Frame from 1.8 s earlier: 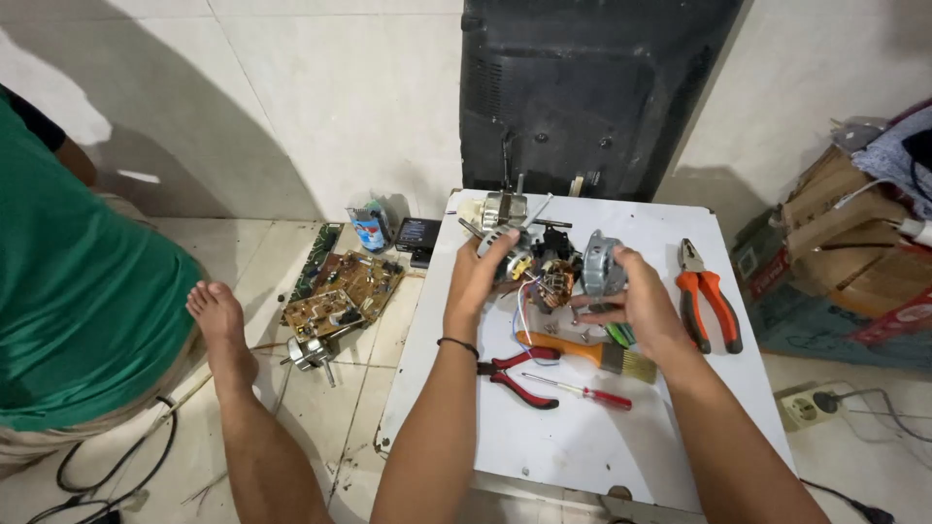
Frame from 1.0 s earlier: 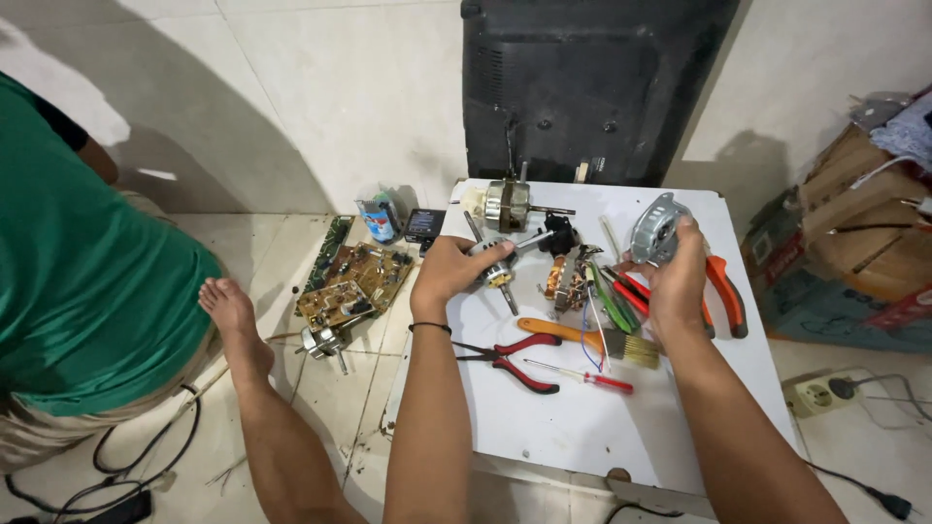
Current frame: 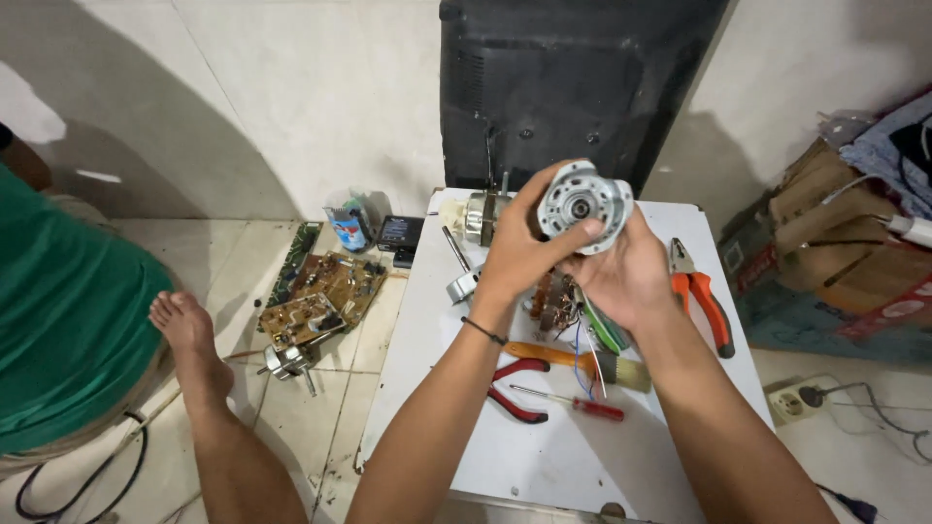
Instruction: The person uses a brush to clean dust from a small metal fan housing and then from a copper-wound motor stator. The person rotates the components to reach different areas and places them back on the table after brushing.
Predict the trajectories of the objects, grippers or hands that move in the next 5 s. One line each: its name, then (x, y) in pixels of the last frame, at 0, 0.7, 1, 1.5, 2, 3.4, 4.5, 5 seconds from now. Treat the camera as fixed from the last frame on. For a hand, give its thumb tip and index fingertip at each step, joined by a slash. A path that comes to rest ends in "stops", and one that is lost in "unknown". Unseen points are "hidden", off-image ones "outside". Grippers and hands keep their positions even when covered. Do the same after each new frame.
round metal fan housing cover: (584, 208) (448, 205) (435, 212) (469, 222) (485, 222) (523, 141) (550, 143) (548, 140)
orange-handled paintbrush: (580, 362) (580, 362) (580, 362) (571, 356) (729, 215) (604, 152) (690, 107) (723, 100)
left hand: (603, 229)/(582, 166) (401, 188)/(420, 171) (388, 202)/(410, 183) (425, 200)/(465, 186) (446, 194)/(492, 177) (496, 107)/(542, 102) (508, 94)/(549, 95) (504, 89)/(551, 87)
right hand: (629, 187)/(578, 193) (616, 249)/(619, 248) (613, 248)/(608, 234) (613, 377)/(605, 361) (728, 213)/(735, 199) (583, 151)/(582, 153) (658, 115)/(653, 100) (686, 99)/(682, 88)

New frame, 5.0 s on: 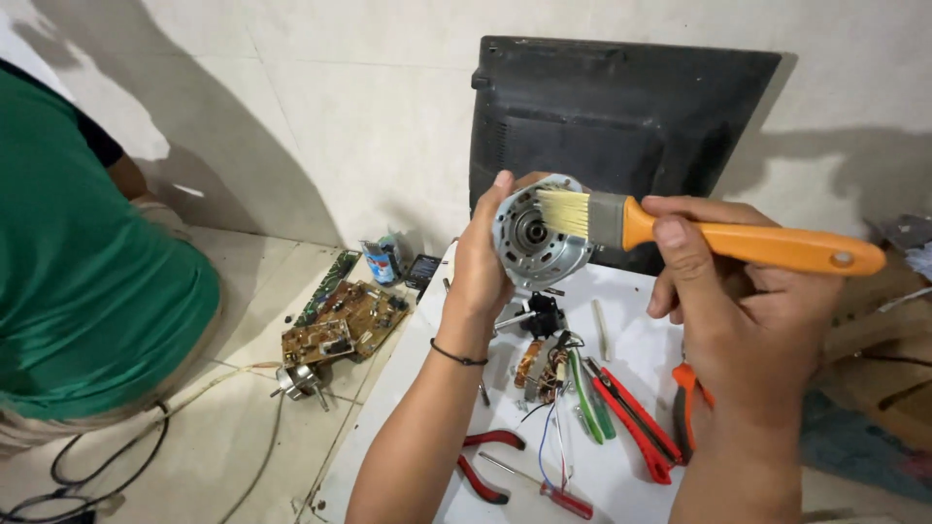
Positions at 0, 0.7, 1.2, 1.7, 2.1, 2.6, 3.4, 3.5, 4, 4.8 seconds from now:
round metal fan housing cover: (542, 233) (538, 251) (546, 256) (543, 258) (543, 249) (535, 238) (531, 238) (534, 242) (530, 244) (537, 248)
orange-handled paintbrush: (702, 236) (646, 269) (654, 259) (641, 257) (626, 266) (606, 269) (634, 261) (628, 261) (618, 269) (626, 277)
left hand: (496, 182)/(554, 180) (512, 196)/(570, 220) (522, 201)/(573, 226) (519, 203)/(562, 223) (520, 200)/(569, 227) (506, 214)/(559, 203) (510, 207)/(560, 199) (507, 207)/(562, 200) (505, 204)/(559, 209) (511, 205)/(564, 218)
right hand: (665, 227)/(664, 213) (616, 271)/(613, 261) (621, 256)/(620, 251) (609, 260)/(607, 240) (596, 267)/(596, 262) (584, 276)/(574, 264) (612, 263)/(602, 253) (598, 271)/(596, 242) (584, 282)/(580, 265) (610, 279)/(609, 268)

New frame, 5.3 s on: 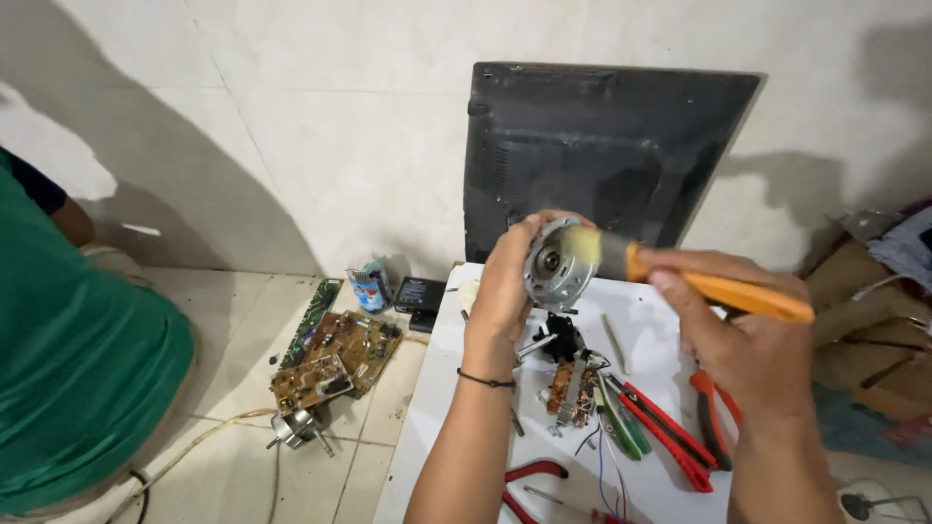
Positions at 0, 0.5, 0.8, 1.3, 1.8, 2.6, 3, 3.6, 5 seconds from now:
round metal fan housing cover: (558, 265) (567, 269) (567, 268) (567, 267) (564, 264) (566, 262) (573, 273) (569, 272) (572, 248)
orange-handled paintbrush: (687, 277) (676, 279) (660, 294) (693, 273) (678, 271) (668, 286) (682, 285) (678, 283) (699, 280)
left hand: (530, 223)/(585, 229) (545, 226)/(596, 233) (543, 230)/(590, 238) (543, 229)/(589, 236) (540, 224)/(588, 228) (544, 222)/(587, 222) (558, 232)/(599, 229) (551, 228)/(596, 239) (568, 225)/(560, 239)
right hand: (660, 281)/(658, 260) (642, 291)/(638, 258) (640, 297)/(625, 288) (675, 270)/(662, 257) (651, 276)/(652, 242) (639, 289)/(623, 274) (647, 287)/(639, 250) (649, 285)/(637, 268) (670, 277)/(662, 243)

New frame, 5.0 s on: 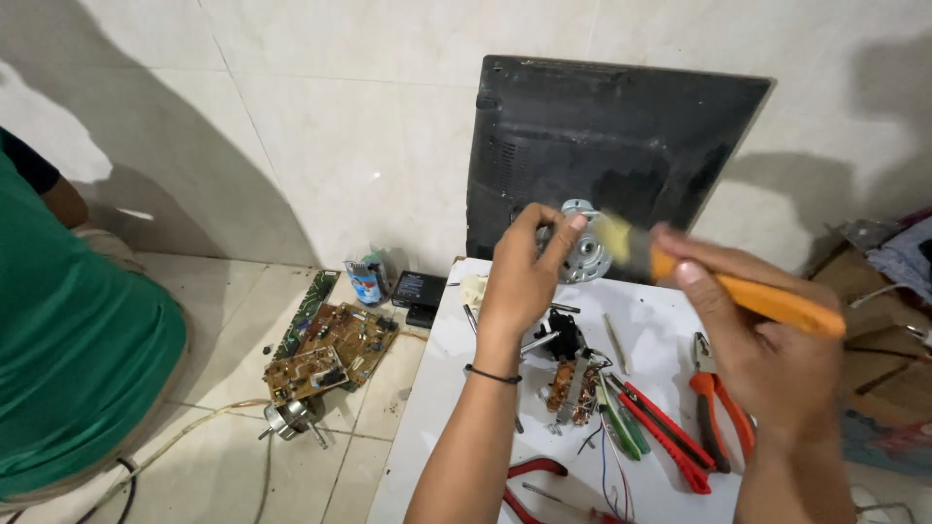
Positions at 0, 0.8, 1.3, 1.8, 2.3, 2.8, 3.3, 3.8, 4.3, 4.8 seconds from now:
round metal fan housing cover: (582, 245) (587, 242) (587, 241) (594, 246) (597, 251) (592, 257) (590, 259) (592, 266) stops
orange-handled paintbrush: (714, 279) (725, 267) (737, 259) (726, 258) (731, 266) (754, 267) (728, 278) (701, 279) (703, 292) (711, 293)
left hand: (580, 221)/(569, 236) (573, 238)/(575, 234) (572, 236)/(574, 234) (569, 235)/(584, 230) stops
right hand: (684, 275)/(676, 241) (694, 266)/(694, 237) (719, 254)/(713, 227) (726, 258)/(717, 227) (707, 261)/(712, 229) (744, 270)/(734, 233) (703, 272)/(695, 252) (676, 281)/(658, 270) (679, 285)/(663, 282) (685, 279)/(669, 279)

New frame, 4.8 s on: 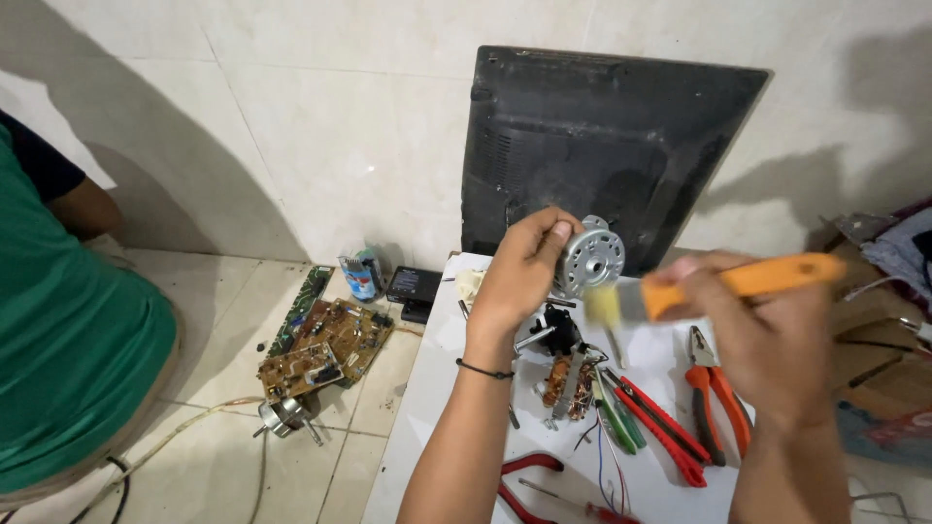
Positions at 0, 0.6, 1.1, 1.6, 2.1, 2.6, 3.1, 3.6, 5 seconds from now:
round metal fan housing cover: (591, 259) (598, 269) (599, 263) (588, 265) (594, 266) (588, 268) (585, 262) (615, 267) (588, 294)
orange-handled paintbrush: (711, 287) (709, 275) (689, 302) (718, 289) (732, 285) (754, 273) (769, 262) (707, 294) (712, 308)
left hand: (562, 229)/(582, 240) (567, 233)/(584, 241) (564, 229)/(583, 241) (559, 230)/(579, 239) (563, 232)/(585, 239) (561, 230)/(580, 241) (551, 224)/(575, 234) (580, 211)/(591, 197) (585, 234)/(625, 240)
right hand: (684, 273)/(668, 273) (685, 273)/(669, 254) (672, 290)/(649, 291) (700, 276)/(675, 276) (713, 266)/(691, 266) (742, 258)/(722, 237) (784, 235)/(744, 240) (635, 286)/(633, 275) (667, 287)/(652, 274)

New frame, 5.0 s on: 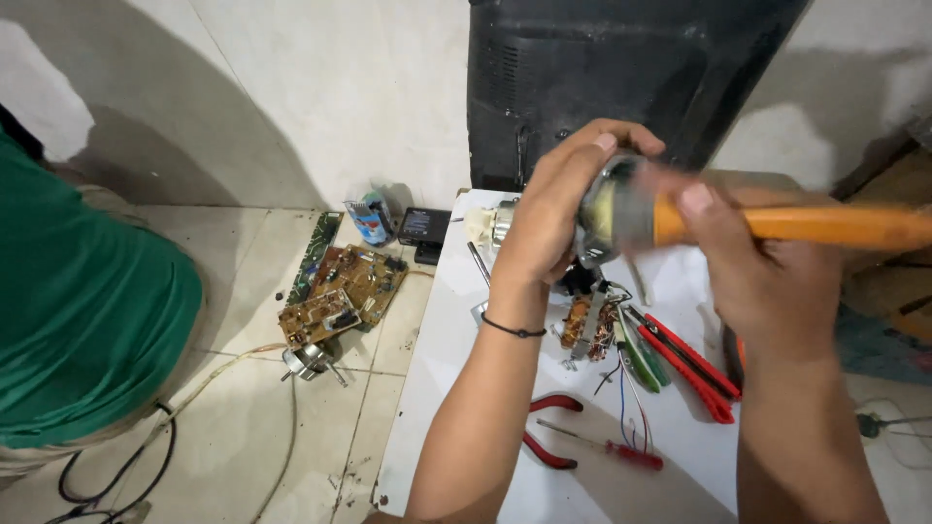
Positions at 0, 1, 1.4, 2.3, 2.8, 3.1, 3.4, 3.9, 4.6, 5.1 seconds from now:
round metal fan housing cover: (612, 208) (493, 255) (448, 268) (482, 293) (480, 304) stops
orange-handled paintbrush: (757, 223) (625, 283) (664, 298) (697, 300) (703, 299) (707, 301) (717, 300) (752, 302) (706, 323) (718, 323)
copper-wound motor stator: (590, 325) (600, 320) (603, 321) (629, 293) (635, 290) (644, 288) (654, 285) (594, 278) stops
left hand: (606, 144)/(654, 149) (452, 200)/(508, 220) (416, 220)/(444, 234) (464, 248)/(466, 263) (453, 226)/(456, 232) (642, 295)/(637, 257) (700, 327)/(660, 238) (578, 275)/(595, 241) (544, 268)/(579, 239) (561, 277)/(590, 245)
right hand: (703, 202)/(686, 189) (587, 309)/(627, 283) (613, 327)/(625, 299) (663, 287)/(649, 274) (670, 283)/(657, 278) (678, 282)/(673, 284) (688, 272)/(686, 271) (771, 257)/(726, 231) (672, 301)/(652, 288) (683, 296)/(665, 278)

